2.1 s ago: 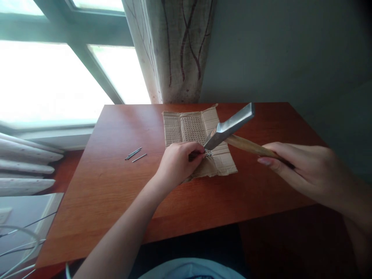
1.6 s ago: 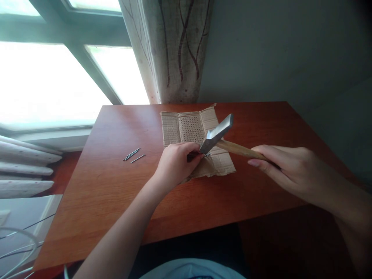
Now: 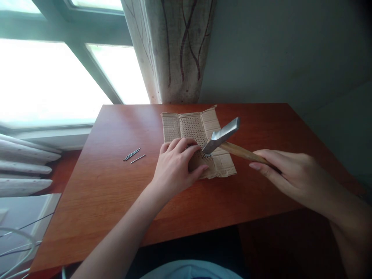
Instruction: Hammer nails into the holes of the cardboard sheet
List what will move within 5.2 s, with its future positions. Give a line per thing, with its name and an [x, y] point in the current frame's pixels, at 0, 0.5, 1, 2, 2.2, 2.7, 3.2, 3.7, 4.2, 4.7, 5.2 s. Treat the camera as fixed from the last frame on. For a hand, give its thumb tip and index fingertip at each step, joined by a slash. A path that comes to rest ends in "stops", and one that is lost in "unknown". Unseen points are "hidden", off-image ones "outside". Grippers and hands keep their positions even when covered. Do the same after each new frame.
wooden-handled hammer: [235, 149] [233, 149] [231, 151] [289, 114] [318, 104] [289, 109] [288, 111] [289, 112] stops
steel nail: [138, 159] [138, 159] [138, 159] [138, 159] [138, 159] [138, 159] [138, 159] [138, 160] [200, 150] stops
left hand: [205, 165]/[200, 151] [205, 165]/[201, 152] [205, 165]/[200, 153] [204, 165]/[200, 151] [201, 161]/[200, 151] [163, 134]/[165, 129] [137, 152]/[136, 152] [140, 157]/[141, 156] [198, 153]/[198, 153] stops
right hand: [255, 167]/[253, 165] [253, 168]/[251, 167] [250, 169]/[247, 166] [273, 132]/[276, 145] [277, 117]/[273, 140] [257, 115]/[256, 137] [254, 119]/[254, 138] [259, 119]/[256, 139] stops

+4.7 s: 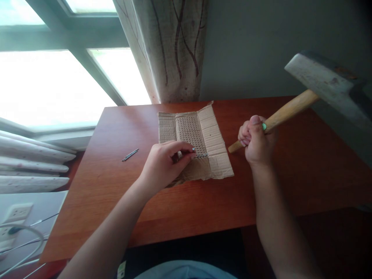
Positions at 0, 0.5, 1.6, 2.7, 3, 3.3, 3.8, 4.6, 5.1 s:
wooden-handled hammer: [294, 107] [295, 106] [249, 124] [227, 147] [225, 148] [228, 148] [225, 149] [231, 148] [230, 147]
left hand: [192, 155]/[192, 155] [192, 155]/[192, 155] [192, 157]/[193, 158] [192, 157]/[192, 160] [192, 157]/[192, 161] [192, 158]/[192, 161] [192, 157]/[191, 160] [197, 166]/[198, 145] [198, 166]/[197, 146]
right hand: [256, 116]/[255, 137] [256, 116]/[256, 137] [243, 142]/[253, 149] [243, 163]/[265, 174] [242, 165]/[262, 175] [244, 165]/[263, 174] [240, 167]/[260, 176] [243, 165]/[268, 177] [244, 166]/[266, 176]

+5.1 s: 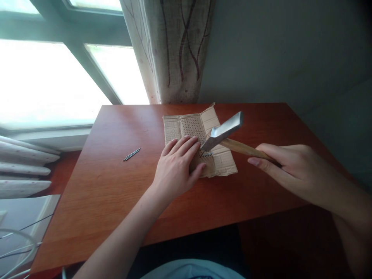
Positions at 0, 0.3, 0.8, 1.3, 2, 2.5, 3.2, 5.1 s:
wooden-handled hammer: [235, 146] [235, 146] [237, 147] [237, 149] [233, 146] [231, 150] [226, 151] [250, 122]
left hand: [204, 163]/[202, 145] [203, 163]/[202, 146] [202, 170]/[203, 154] [198, 176]/[205, 164] [197, 177]/[205, 164] [198, 177]/[205, 165] [198, 176]/[205, 164] [194, 178]/[206, 170]
right hand: [249, 161]/[268, 170] [248, 162]/[268, 172] [250, 162]/[269, 173] [250, 164]/[269, 174] [246, 161]/[266, 172] [245, 165]/[265, 175] [242, 165]/[259, 173] [250, 136]/[251, 146]

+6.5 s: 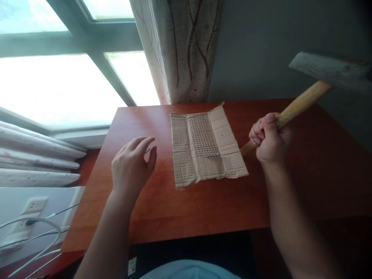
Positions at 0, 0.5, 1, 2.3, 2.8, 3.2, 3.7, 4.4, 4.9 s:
wooden-handled hammer: [305, 101] [303, 107] [306, 106] [305, 106] [306, 106] [308, 106] [309, 106] [309, 106] [290, 102]
steel nail: [148, 150] [142, 155] [143, 153] [157, 161] [162, 149] [206, 149] [205, 151] [206, 154] [206, 154]
left hand: [155, 151]/[156, 141] [138, 156]/[136, 157] [142, 154]/[141, 156] [160, 162]/[162, 165] [164, 149]/[164, 149] [207, 154]/[207, 151] [203, 153]/[205, 154] stops

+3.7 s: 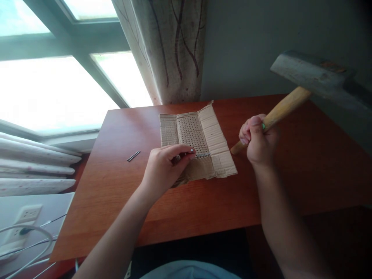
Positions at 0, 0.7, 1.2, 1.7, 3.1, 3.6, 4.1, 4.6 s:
wooden-handled hammer: [290, 103] [290, 103] [272, 100] [233, 144] [228, 147] [228, 147] [231, 146] [223, 151]
left hand: [191, 154]/[193, 155] [191, 156]/[194, 156] [191, 157]/[193, 158] [193, 156]/[194, 158] [193, 157]/[194, 158] [192, 168]/[193, 154] stops
right hand: [256, 117]/[252, 136] [256, 117]/[252, 136] [253, 120]/[251, 131] [248, 159]/[267, 167] [239, 162]/[260, 172] [238, 162]/[259, 172] [239, 164]/[264, 175] [236, 166]/[255, 175]

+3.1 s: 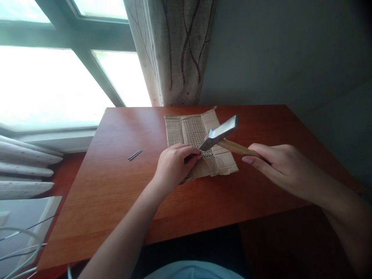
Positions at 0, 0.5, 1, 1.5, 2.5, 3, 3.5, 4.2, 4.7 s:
wooden-handled hammer: [232, 146] [233, 147] [235, 146] [227, 150] [239, 138] [300, 106] [282, 110] [272, 109] [271, 110]
left hand: [198, 156]/[199, 157] [198, 166]/[198, 153] [199, 167]/[198, 152] [199, 168]/[198, 153] [198, 167]/[198, 152] [198, 167]/[197, 153] [195, 165]/[196, 151] [132, 159]/[129, 158] [139, 158]/[137, 160]
right hand: [243, 159]/[260, 168] [243, 159]/[259, 169] [244, 160]/[263, 170] [240, 163]/[255, 172] [245, 152]/[259, 162] [265, 113]/[263, 134] [252, 117]/[253, 135] [245, 117]/[249, 134] [245, 117]/[247, 135]

